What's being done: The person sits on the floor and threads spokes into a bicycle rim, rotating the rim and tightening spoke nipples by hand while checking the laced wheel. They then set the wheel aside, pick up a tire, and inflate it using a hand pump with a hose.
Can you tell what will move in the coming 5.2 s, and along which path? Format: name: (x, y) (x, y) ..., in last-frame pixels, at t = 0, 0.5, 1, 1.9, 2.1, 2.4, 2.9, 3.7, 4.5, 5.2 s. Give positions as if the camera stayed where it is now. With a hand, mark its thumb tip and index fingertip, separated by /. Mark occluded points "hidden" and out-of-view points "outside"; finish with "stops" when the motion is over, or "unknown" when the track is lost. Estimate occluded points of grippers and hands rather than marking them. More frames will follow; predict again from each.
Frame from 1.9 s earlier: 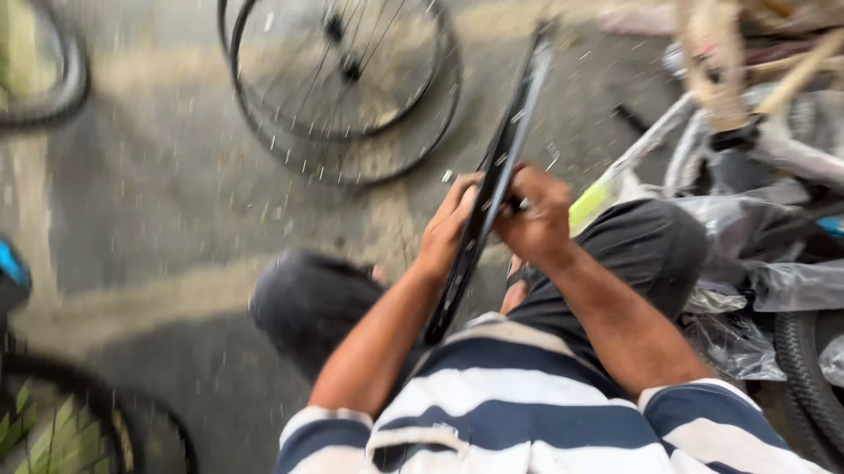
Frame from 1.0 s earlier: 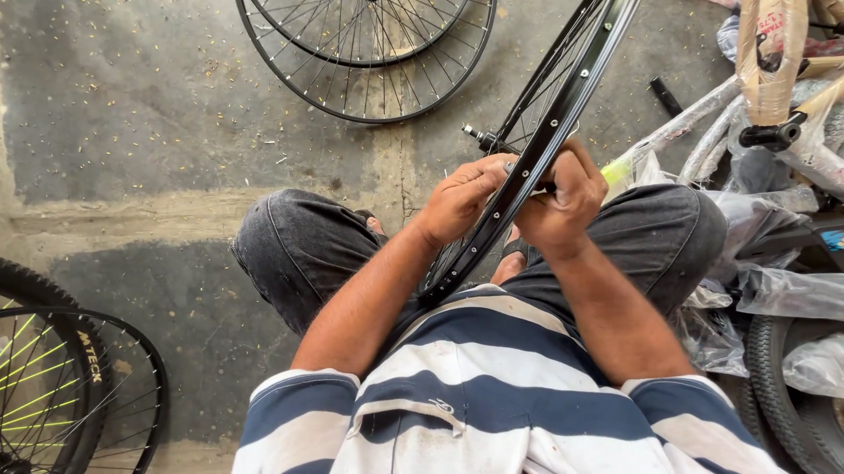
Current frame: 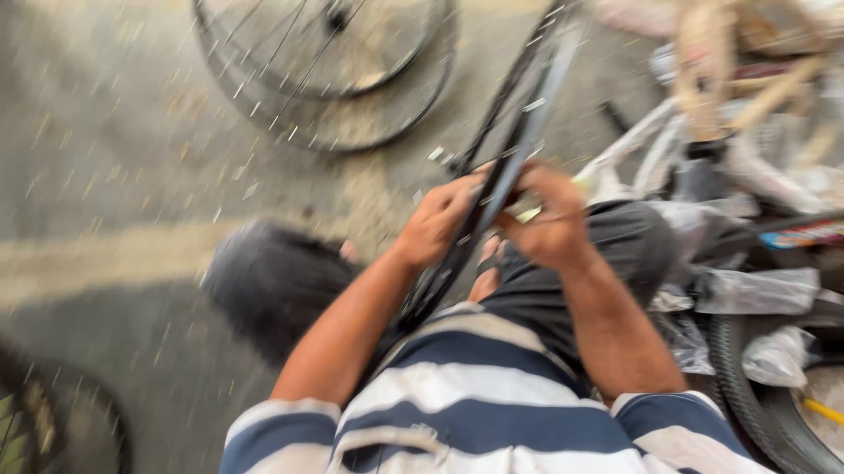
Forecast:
black spoked bicycle wheel: (497, 178) (482, 176) (481, 176) (495, 170) (499, 158) (494, 150) (478, 155) (488, 159) (490, 162) (490, 167)
small metal spoke wrench: hidden hidden (501, 191) (513, 192) (513, 177) (513, 158) (501, 160) (483, 162) (482, 172) (483, 171)
left hand: (465, 197)/(493, 191) (413, 165)/(480, 182) (450, 182)/(479, 171) (471, 171)/(485, 163) (481, 124)/(485, 91) (515, 181)/(502, 79) (484, 221)/(452, 132) (509, 206)/(468, 125) (493, 208)/(457, 129) (503, 217)/(466, 133)
right hand: (483, 215)/(496, 190) (466, 215)/(482, 188) (475, 193)/(493, 182) (472, 184)/(502, 177) (507, 186)/(508, 164) (527, 170)/(536, 151) (501, 133)/(484, 120) (464, 176)/(467, 150) (461, 178)/(488, 166) (463, 188)/(462, 160)

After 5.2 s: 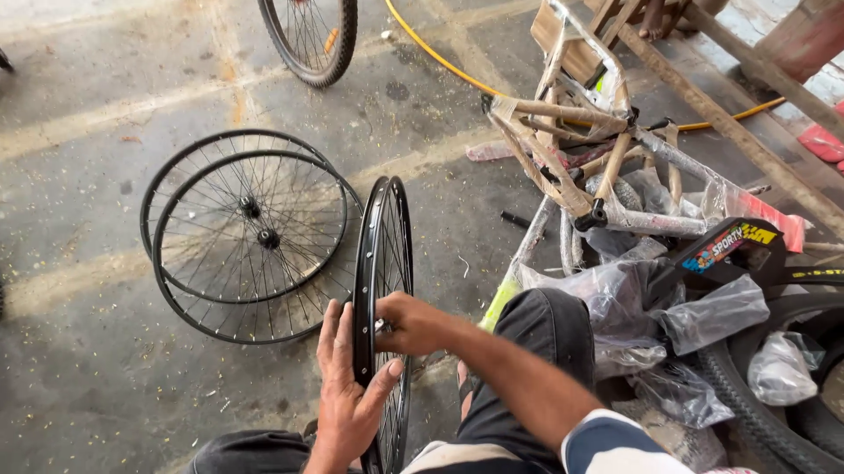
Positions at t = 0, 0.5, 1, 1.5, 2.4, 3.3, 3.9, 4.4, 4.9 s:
small metal spoke wrench: (382, 325) (393, 328) (405, 330) (416, 326) hidden hidden hidden hidden hidden
left hand: (396, 363)/(342, 308) (397, 374)/(334, 314) (412, 374)/(335, 315) (419, 372)/(343, 314) (420, 374)/(344, 318) (419, 380)/(343, 322) (417, 378)/(345, 318) (412, 381)/(341, 322) (409, 379)/(337, 322)
right hand: (371, 346)/(362, 323) (390, 345)/(362, 326) (389, 342)/(391, 323) (394, 340)/(394, 308) (405, 346)/(385, 322) (406, 342)/(381, 320) (402, 327)/(377, 315) (407, 317)/(390, 313) (390, 346)/(378, 317)

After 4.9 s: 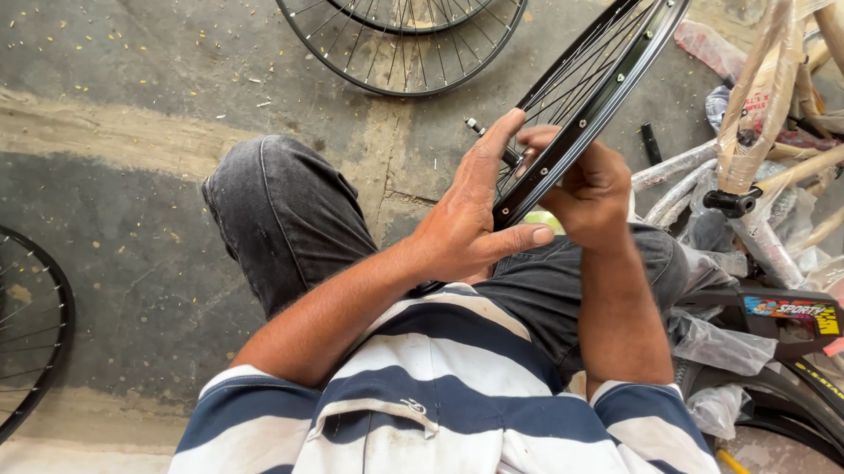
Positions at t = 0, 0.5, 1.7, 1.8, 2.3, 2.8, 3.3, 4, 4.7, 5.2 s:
black spoked bicycle wheel: (554, 145) (547, 146) (552, 142) (556, 143) (549, 143) (547, 147) (536, 147) (512, 152) (515, 165) (515, 162)
small metal spoke wrench: hidden hidden hidden (566, 183) (561, 183) (557, 184) (566, 142) (554, 160) (541, 181) hidden
left hand: (546, 238)/(510, 114) (539, 237)/(499, 114) (541, 236)/(505, 116) (543, 236)/(510, 116) (539, 238)/(503, 116) (536, 236)/(506, 120) (524, 205)/(545, 95) (465, 145)/(491, 132) (472, 136)/(497, 147) (493, 155)/(514, 143)
right hand: (534, 185)/(540, 144) (540, 170)/(536, 154) (521, 175)/(536, 148) (517, 160)/(559, 160) (552, 170)/(532, 137) (518, 169)/(544, 163) (565, 163)/(569, 150) (515, 184)/(540, 134) (513, 157)/(541, 169) (510, 179)/(532, 138)

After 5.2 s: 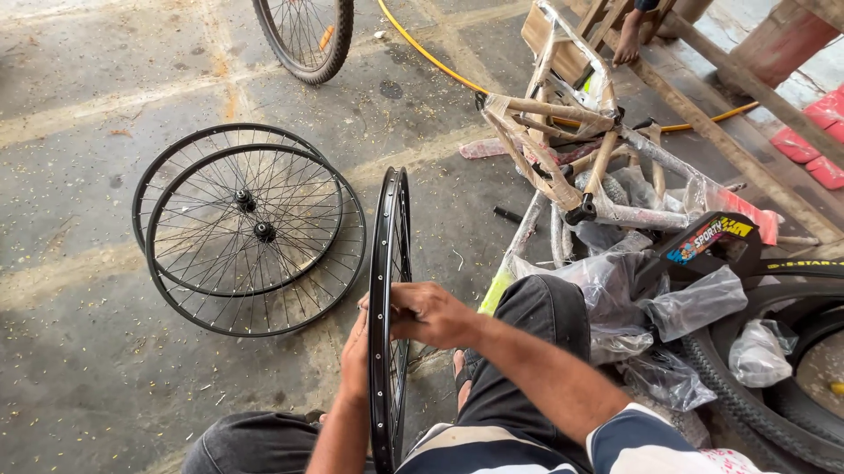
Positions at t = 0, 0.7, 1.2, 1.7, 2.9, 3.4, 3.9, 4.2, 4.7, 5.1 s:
black spoked bicycle wheel: (388, 316) (394, 314) (393, 312) (396, 318) (405, 305) (403, 300) (399, 289) (386, 293) (397, 297) (406, 294)
small metal spoke wrench: hidden hidden (411, 318) hidden (434, 309) hidden hidden hidden hidden (430, 304)
left hand: (378, 320)/(388, 302) (396, 311)/(410, 309) (388, 334)/(399, 326) (384, 317)/(401, 303) (359, 320)/(408, 298) (374, 275)/(376, 254) (414, 347)/(371, 285) (404, 349)/(354, 289) (419, 352)/(359, 292) (434, 354)/(373, 294)
right hand: (383, 333)/(373, 300) (403, 335)/(377, 298) (386, 322)/(396, 309) (399, 337)/(391, 313) (420, 331)/(397, 306) (404, 329)/(400, 306) (407, 308)/(409, 293) (400, 299)/(393, 289) (411, 300)/(385, 277) (392, 299)/(421, 297)

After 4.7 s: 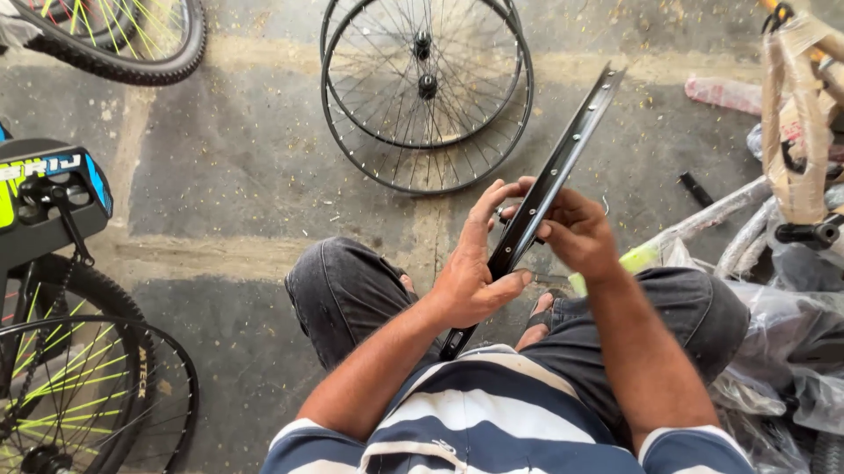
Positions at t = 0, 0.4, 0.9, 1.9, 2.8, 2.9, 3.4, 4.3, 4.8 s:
black spoked bicycle wheel: (531, 213) (544, 216) (551, 216) (536, 206) (536, 205) (538, 205) (529, 209) (532, 206) (539, 208)
small metal spoke wrench: hidden (563, 239) hidden hidden hidden (565, 221) hidden hidden (561, 228)
left hand: (524, 278)/(497, 187) (538, 289)/(511, 197) (543, 288)/(513, 195) (536, 279)/(495, 189) (538, 279)/(494, 188) (538, 279)/(496, 188) (532, 277)/(489, 187) (534, 280)/(492, 190) (540, 282)/(501, 194)
right hand: (543, 224)/(529, 186) (525, 212)/(558, 227) (555, 237)/(541, 202) (532, 225)/(531, 200) (529, 228)/(540, 197) (520, 214)/(556, 202) (546, 210)/(531, 195) (552, 208)/(536, 197) (520, 211)/(558, 206)

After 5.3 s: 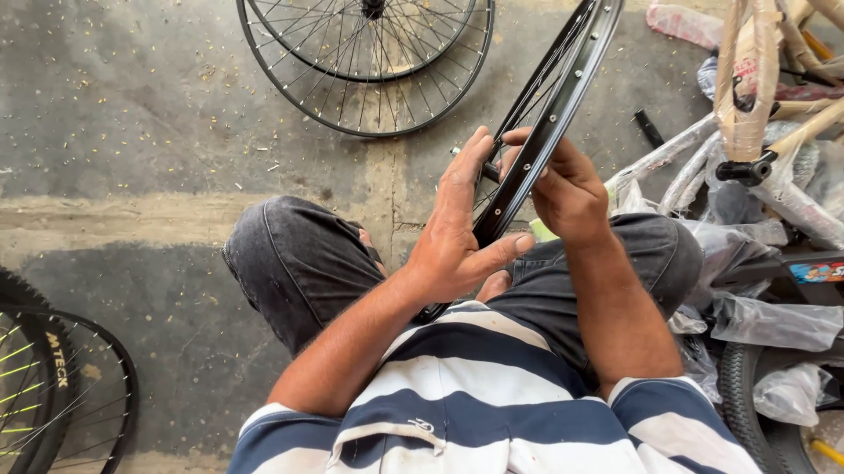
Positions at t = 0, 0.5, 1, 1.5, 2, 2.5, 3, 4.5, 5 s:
black spoked bicycle wheel: (525, 158) (518, 161) (515, 151) (507, 150) (515, 155) (518, 155) (503, 160) (519, 172) (510, 176)
left hand: (526, 243)/(480, 139) (523, 238)/(475, 138) (519, 235)/(467, 133) (513, 232)/(460, 131) (519, 237)/(470, 136) (523, 239)/(475, 137) (526, 209)/(497, 109) (482, 234)/(482, 205) (516, 149)/(535, 159)
right hand: (538, 167)/(519, 140) (502, 162)/(529, 163) (534, 159)/(512, 129) (506, 178)/(501, 136) (513, 165)/(522, 156) (502, 176)/(519, 138) (527, 157)/(526, 143) (516, 154)/(543, 144) (533, 182)/(533, 135)

